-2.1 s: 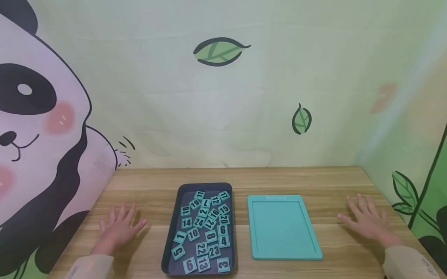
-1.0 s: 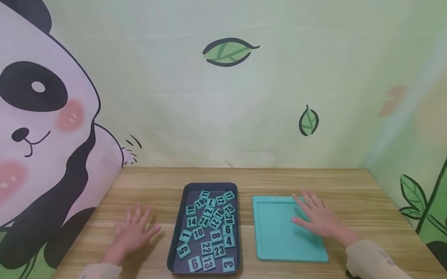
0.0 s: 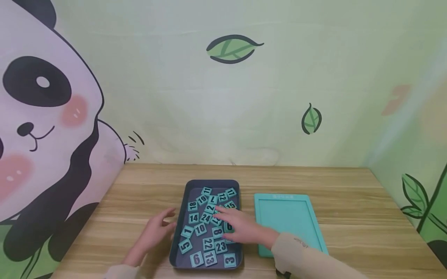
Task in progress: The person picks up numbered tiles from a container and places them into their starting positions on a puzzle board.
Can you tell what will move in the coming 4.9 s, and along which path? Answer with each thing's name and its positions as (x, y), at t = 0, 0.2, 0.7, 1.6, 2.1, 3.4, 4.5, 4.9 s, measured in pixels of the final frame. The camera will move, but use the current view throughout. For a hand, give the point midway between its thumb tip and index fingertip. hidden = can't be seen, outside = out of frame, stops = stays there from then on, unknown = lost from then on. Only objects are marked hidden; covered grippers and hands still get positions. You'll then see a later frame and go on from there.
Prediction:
teal number 1 tile: (187, 232) (187, 232) (187, 232) (186, 233) (186, 234) (202, 229) (256, 200) (263, 201)
right hand: (215, 218) (208, 219) (192, 219) (186, 224) (188, 227) (202, 221) (251, 195) (259, 195)

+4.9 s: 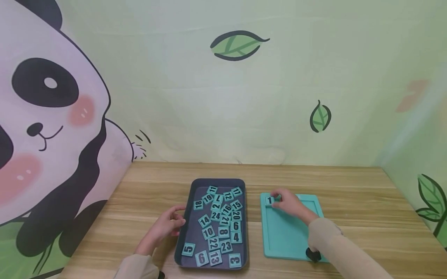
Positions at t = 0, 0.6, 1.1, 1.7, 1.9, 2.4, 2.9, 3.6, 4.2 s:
right hand: (265, 195) (265, 198) (259, 194) (230, 194) (223, 196) (215, 200) (214, 201) (213, 207) (213, 207)

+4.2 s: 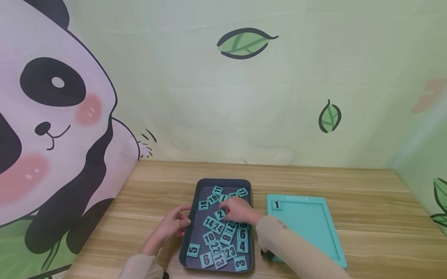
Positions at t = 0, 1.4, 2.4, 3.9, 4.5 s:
teal number 2 tile: (220, 215) (269, 200) (286, 205) stops
right hand: (218, 208) (263, 196) (280, 199) (237, 205) (235, 205)

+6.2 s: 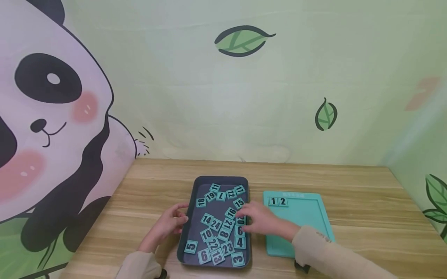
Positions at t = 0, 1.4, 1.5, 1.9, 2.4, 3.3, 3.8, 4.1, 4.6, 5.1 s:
teal number 3 tile: (237, 259) (237, 259) (237, 259) (237, 260) (236, 259) (231, 253) (231, 253) (234, 242) (256, 215) (281, 201)
right hand: (234, 217) (226, 237) (227, 240) (230, 247) (229, 247) (225, 242) (227, 243) (231, 233) (252, 209) (275, 197)

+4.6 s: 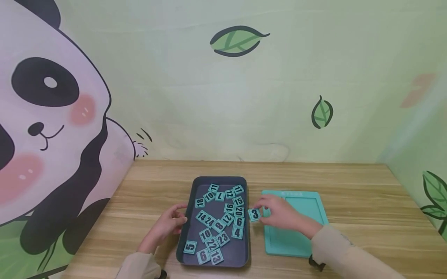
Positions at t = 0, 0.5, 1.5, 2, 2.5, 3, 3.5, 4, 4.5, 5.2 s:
teal number 3 tile: (254, 215) (279, 200) (291, 201) stops
teal number 4 tile: (237, 232) (237, 232) (237, 232) (237, 232) (237, 232) (237, 233) (236, 234) (235, 234) (235, 230) (275, 201)
right hand: (251, 209) (273, 196) (284, 195) (261, 201) (240, 218) (233, 226) (232, 229) (231, 227) (233, 223) (269, 197)

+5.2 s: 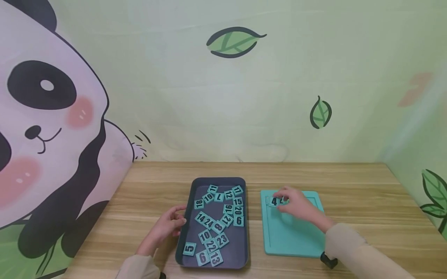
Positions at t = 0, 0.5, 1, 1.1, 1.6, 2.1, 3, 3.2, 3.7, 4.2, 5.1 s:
teal number 4 tile: (275, 201) (296, 196) (300, 201) stops
right hand: (268, 197) (287, 192) (291, 195) (291, 195) (291, 196) (281, 193) (249, 199) (244, 203) (237, 209) (223, 217) (193, 239)

